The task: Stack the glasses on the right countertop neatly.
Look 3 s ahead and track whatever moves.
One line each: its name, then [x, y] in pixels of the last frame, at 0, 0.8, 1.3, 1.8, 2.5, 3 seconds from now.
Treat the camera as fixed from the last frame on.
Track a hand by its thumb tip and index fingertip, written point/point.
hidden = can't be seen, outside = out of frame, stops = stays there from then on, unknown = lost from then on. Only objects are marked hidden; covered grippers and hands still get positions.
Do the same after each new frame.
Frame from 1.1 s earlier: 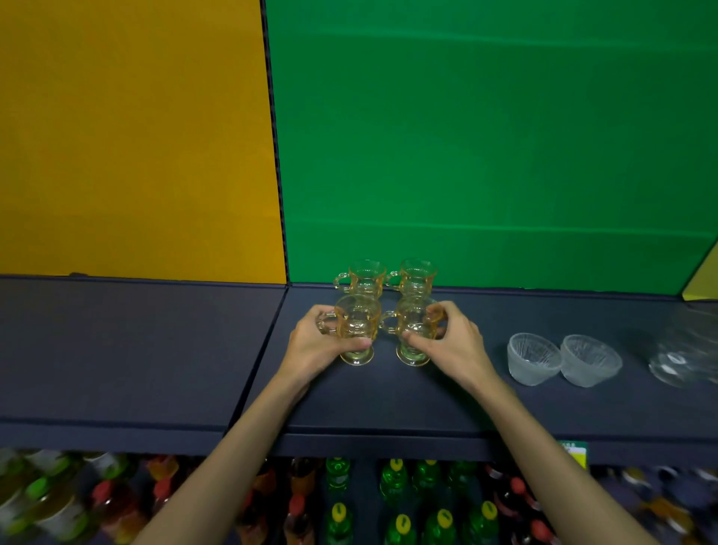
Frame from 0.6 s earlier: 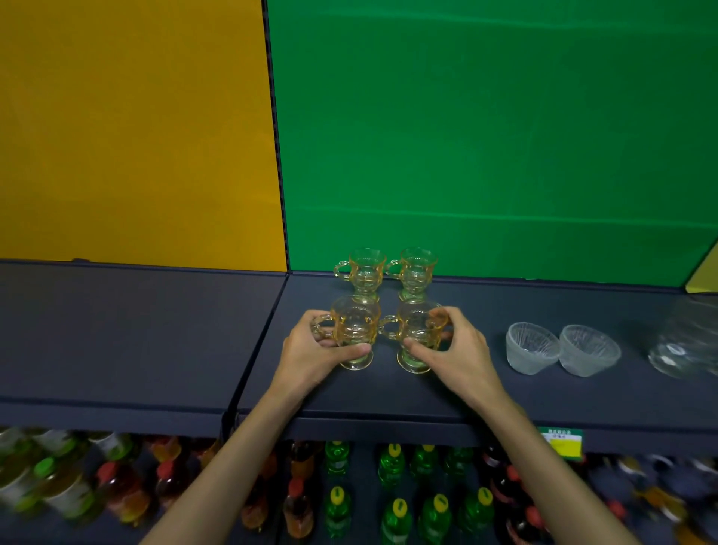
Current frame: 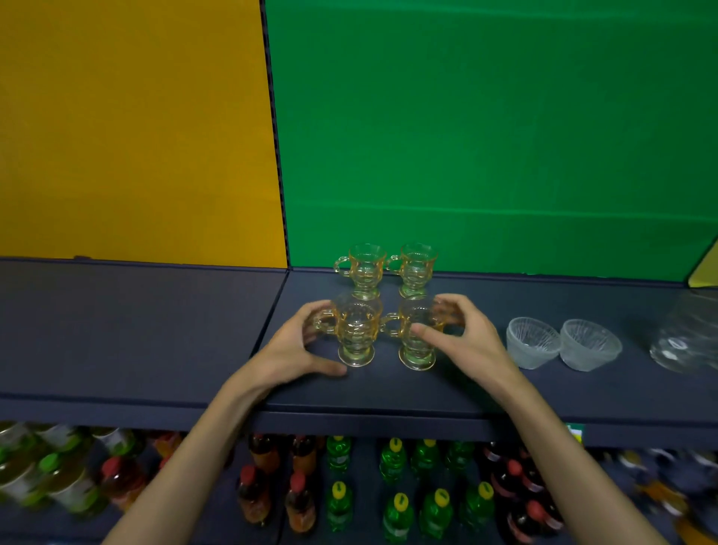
amber glass mug: [366, 269] [366, 269] [366, 268] [359, 276] [360, 284] [358, 282]
amber glass mug: [415, 269] [415, 269] [413, 267] [410, 277] [415, 285] [415, 283]
left hand: [346, 377]/[336, 310] [357, 264]/[345, 228] [380, 262]/[362, 241] [373, 268]/[357, 247] [374, 281]/[359, 260] [376, 281]/[355, 254]
right hand: [412, 325]/[432, 298] [421, 266]/[437, 235] [406, 264]/[425, 241] [403, 274]/[418, 251] [407, 284]/[423, 261] [403, 281]/[423, 257]

